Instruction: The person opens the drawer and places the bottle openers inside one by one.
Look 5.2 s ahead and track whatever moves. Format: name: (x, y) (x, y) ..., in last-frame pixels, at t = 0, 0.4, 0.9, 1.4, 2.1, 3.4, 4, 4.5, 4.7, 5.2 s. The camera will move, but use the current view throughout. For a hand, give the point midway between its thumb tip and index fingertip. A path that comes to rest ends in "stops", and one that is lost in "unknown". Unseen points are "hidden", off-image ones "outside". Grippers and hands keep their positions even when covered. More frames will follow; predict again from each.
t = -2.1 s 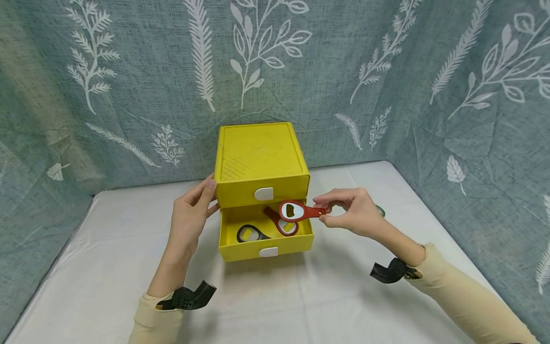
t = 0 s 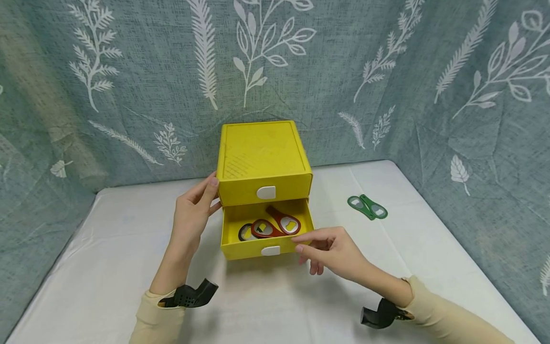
yellow middle drawer: (268, 244) (268, 244) (268, 244) (268, 244) (268, 243) (266, 226) (265, 213) stops
right hand: (284, 244) (277, 248) (272, 249) (272, 249) (268, 247) (265, 224) (264, 213) (268, 217) (272, 225) (271, 227)

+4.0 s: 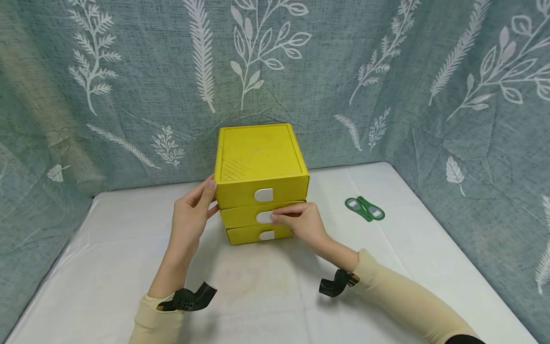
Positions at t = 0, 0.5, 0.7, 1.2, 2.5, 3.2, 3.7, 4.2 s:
yellow bottom drawer: (260, 234) (260, 234) (260, 234) (260, 234) (262, 232) (263, 237) (264, 242) (265, 250)
right hand: (261, 214) (266, 219) (270, 227) (269, 229) (261, 233) (261, 238) (262, 246) (263, 255)

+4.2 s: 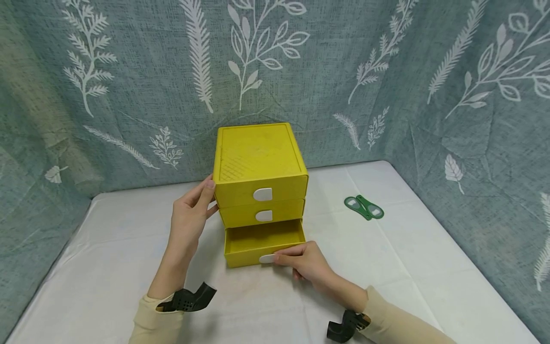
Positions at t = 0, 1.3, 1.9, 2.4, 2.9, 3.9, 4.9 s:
green bottle opener: (357, 207) (357, 207) (357, 207) (355, 205) (356, 205) (346, 212) (342, 217)
right hand: (263, 255) (296, 261) (339, 208) (344, 205) (348, 207) (341, 216) (339, 217)

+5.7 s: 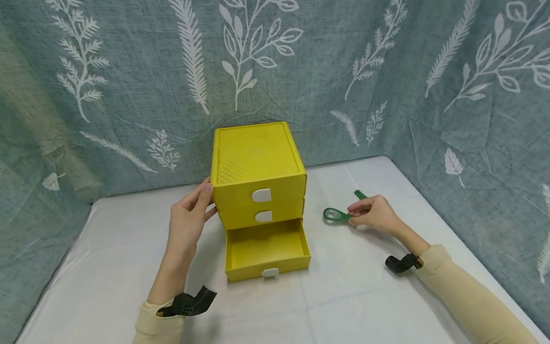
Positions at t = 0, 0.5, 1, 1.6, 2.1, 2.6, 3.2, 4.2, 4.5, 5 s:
green bottle opener: (338, 216) (334, 215) (325, 222) (288, 234) (271, 231) (253, 257) stops
green bottle opener: (360, 195) (360, 195) (360, 195) (360, 195) (360, 195) (360, 195) (360, 195) (365, 201) (362, 206) (359, 208)
right hand: (336, 215) (333, 214) (325, 221) (290, 231) (274, 229) (289, 221) (344, 193) (359, 200) (357, 202) (352, 209)

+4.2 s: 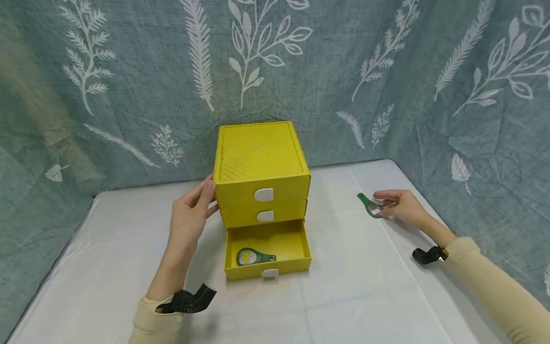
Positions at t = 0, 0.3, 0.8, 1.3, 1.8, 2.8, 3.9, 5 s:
green bottle opener: (370, 205) (367, 210) (365, 213) (364, 214) (364, 217) (341, 221) (290, 243) (281, 246)
right hand: (362, 203) (360, 205) (355, 211) (354, 213) (353, 213) (334, 220) (285, 240) (286, 237)

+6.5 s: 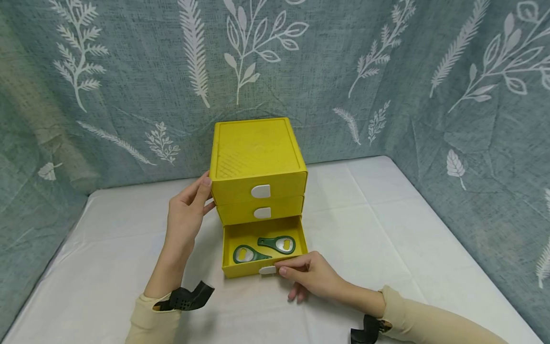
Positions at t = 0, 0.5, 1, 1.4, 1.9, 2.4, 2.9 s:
yellow bottom drawer: (266, 261) (265, 261) (265, 261) (265, 258) (263, 241) (260, 232) hidden
right hand: (267, 268) (263, 266) (261, 263) (260, 258) (260, 240) (258, 230) unknown

